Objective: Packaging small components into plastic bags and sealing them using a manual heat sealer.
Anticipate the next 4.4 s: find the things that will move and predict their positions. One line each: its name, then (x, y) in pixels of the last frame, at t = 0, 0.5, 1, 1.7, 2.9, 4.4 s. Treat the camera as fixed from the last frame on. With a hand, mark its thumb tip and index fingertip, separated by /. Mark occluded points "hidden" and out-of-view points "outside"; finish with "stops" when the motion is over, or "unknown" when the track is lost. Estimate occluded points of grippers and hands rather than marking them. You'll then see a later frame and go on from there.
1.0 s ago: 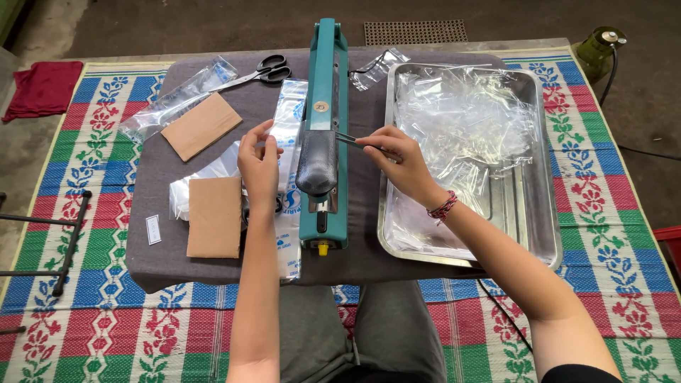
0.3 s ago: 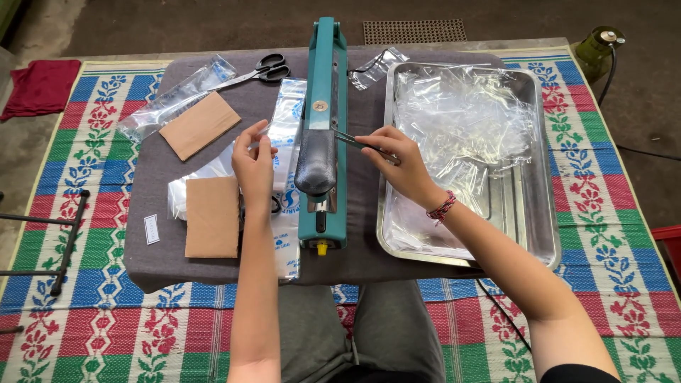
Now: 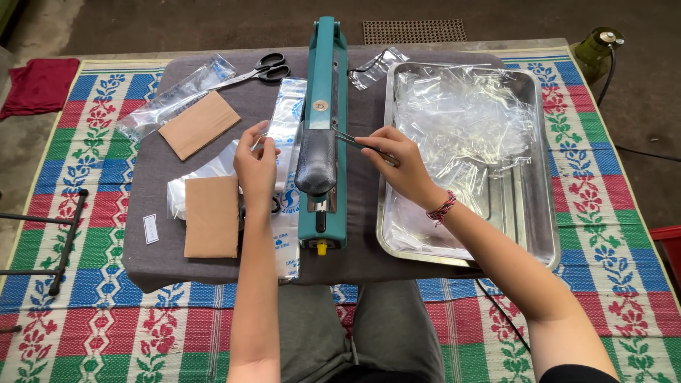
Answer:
metal tweezers: (367, 147) (366, 148) (366, 149) (378, 143) (363, 170) (389, 130)
small clear plastic bag: hidden hidden hidden (289, 153) (294, 160) (289, 139)
left hand: (268, 141)/(266, 123) (268, 150)/(257, 128) (281, 142)/(286, 135) (274, 140)/(282, 148) (291, 144)/(297, 149) (309, 145)/(306, 136)
right hand: (363, 149)/(357, 138) (363, 151)/(356, 140) (363, 151)/(356, 139) (371, 143)/(365, 137) (357, 172)/(353, 167) (393, 122)/(391, 121)

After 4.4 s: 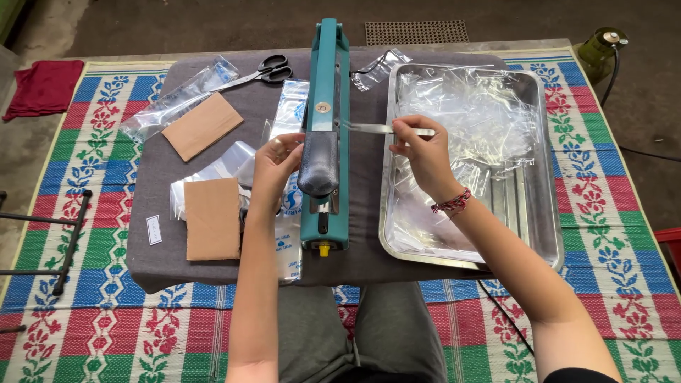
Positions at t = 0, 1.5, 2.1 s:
right hand: (393, 122)/(391, 121) (377, 137)/(382, 141) (375, 137)/(379, 142)

